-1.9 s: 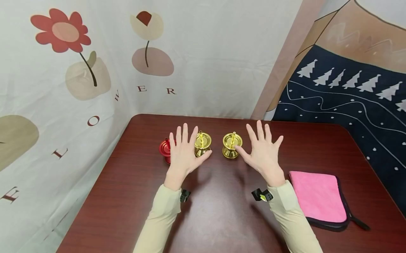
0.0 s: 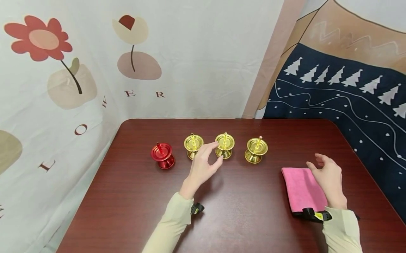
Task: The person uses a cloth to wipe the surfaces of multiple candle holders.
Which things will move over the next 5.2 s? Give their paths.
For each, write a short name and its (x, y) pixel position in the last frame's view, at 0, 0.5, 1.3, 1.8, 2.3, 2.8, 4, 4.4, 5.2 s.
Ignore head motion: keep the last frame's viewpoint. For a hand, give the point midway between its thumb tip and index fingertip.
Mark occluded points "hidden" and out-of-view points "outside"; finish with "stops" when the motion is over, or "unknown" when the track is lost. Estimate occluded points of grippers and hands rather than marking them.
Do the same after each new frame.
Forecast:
pink cloth with black trim: (308, 191) (308, 191) (308, 191) (308, 191) (309, 189) (308, 189) hidden (295, 166) (271, 161)
gold candle holder: (256, 150) (256, 150) (256, 150) (256, 150) (256, 149) (256, 149) (256, 153) (256, 155) (248, 153)
left hand: (215, 151) (232, 157) (246, 156) (249, 155) (250, 154) (249, 154) (248, 158) (247, 160) (239, 159)
right hand: (308, 160) (316, 171) (320, 174) stops

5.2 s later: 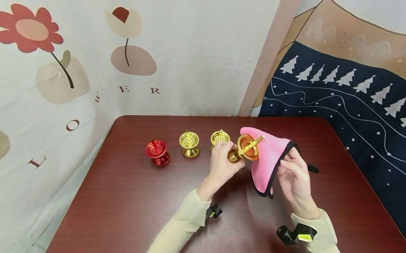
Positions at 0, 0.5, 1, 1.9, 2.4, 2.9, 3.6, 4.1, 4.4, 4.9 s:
pink cloth with black trim: (268, 158) (261, 155) (253, 151) (249, 148) (242, 149) (251, 142) (242, 147) (242, 147) (242, 148) (236, 148)
gold candle holder: (244, 150) (239, 150) (233, 149) (224, 145) (223, 146) (217, 144) (216, 143) stops
left hand: (234, 157) (230, 155) (225, 155) (212, 150) (212, 151) (209, 151) (209, 147) stops
right hand: (276, 152) (254, 152) (247, 146) (247, 141) (235, 143) (248, 138) (222, 154) (235, 147) (238, 142) (238, 143)

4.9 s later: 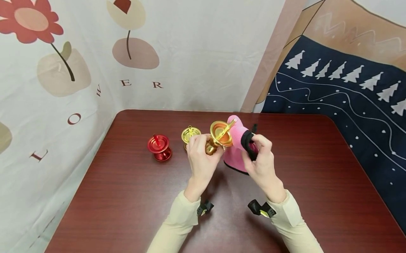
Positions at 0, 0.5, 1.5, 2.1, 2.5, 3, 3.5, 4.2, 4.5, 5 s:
pink cloth with black trim: (240, 145) (251, 141) (241, 171) (250, 162) (255, 155) (259, 157) (257, 166) (235, 176) (237, 173) (238, 166)
gold candle holder: (218, 138) (221, 139) (224, 140) (223, 145) (233, 156) (232, 152) (228, 146) (225, 142) (229, 139) (230, 136)
left hand: (211, 142) (213, 143) (211, 146) (216, 152) (223, 165) (223, 160) (219, 153) (218, 149) (221, 151) (217, 148)
right hand: (242, 141) (247, 134) (237, 147) (246, 145) (248, 143) (250, 144) (252, 147) (237, 149) (241, 146) (237, 149)

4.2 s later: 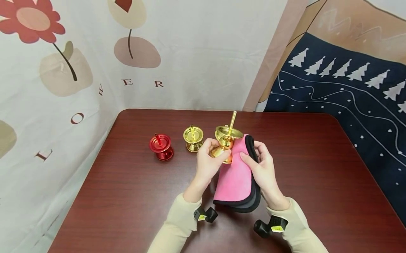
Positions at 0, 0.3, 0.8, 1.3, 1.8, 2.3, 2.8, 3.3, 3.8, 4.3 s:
pink cloth with black trim: (237, 176) (239, 173) (240, 166) (236, 167) (239, 167) (236, 164) (236, 171) (235, 173) (237, 170) (236, 167)
gold candle holder: (227, 141) (231, 138) (232, 136) (229, 131) (231, 131) (235, 131) stops

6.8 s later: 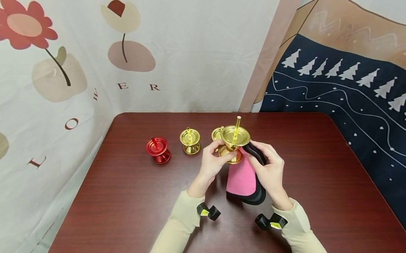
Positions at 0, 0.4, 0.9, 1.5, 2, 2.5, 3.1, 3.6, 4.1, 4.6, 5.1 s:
pink cloth with black trim: (244, 176) (257, 181) (266, 186) (270, 186) (272, 186) (273, 186) (275, 183) (274, 181) (275, 180) (274, 180) (272, 178)
gold candle holder: (233, 143) (232, 137) (246, 135) (251, 136) stops
left hand: (227, 149) (230, 142) (241, 141) (246, 141) (246, 143) (245, 143) (244, 144) (244, 145) (243, 143) (241, 149) (226, 151)
right hand: (245, 150) (258, 156) (269, 162) (275, 162) (277, 161) (279, 161) (280, 161) (282, 158) stops

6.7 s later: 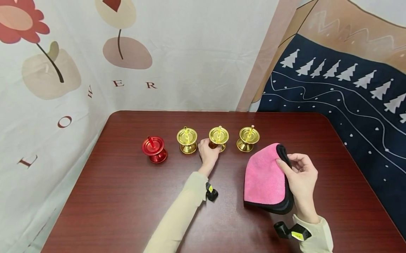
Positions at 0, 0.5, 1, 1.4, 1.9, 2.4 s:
pink cloth with black trim: (268, 180) (266, 180) (262, 178) (253, 169) (245, 155) (238, 152)
gold candle holder: (218, 138) (219, 139) (221, 140) (220, 144) (224, 148) (220, 146)
left hand: (212, 144) (214, 144) (215, 146) (214, 150) (215, 155) (215, 154)
right hand: (278, 159) (276, 159) (270, 156) (262, 149) (255, 142) (245, 144)

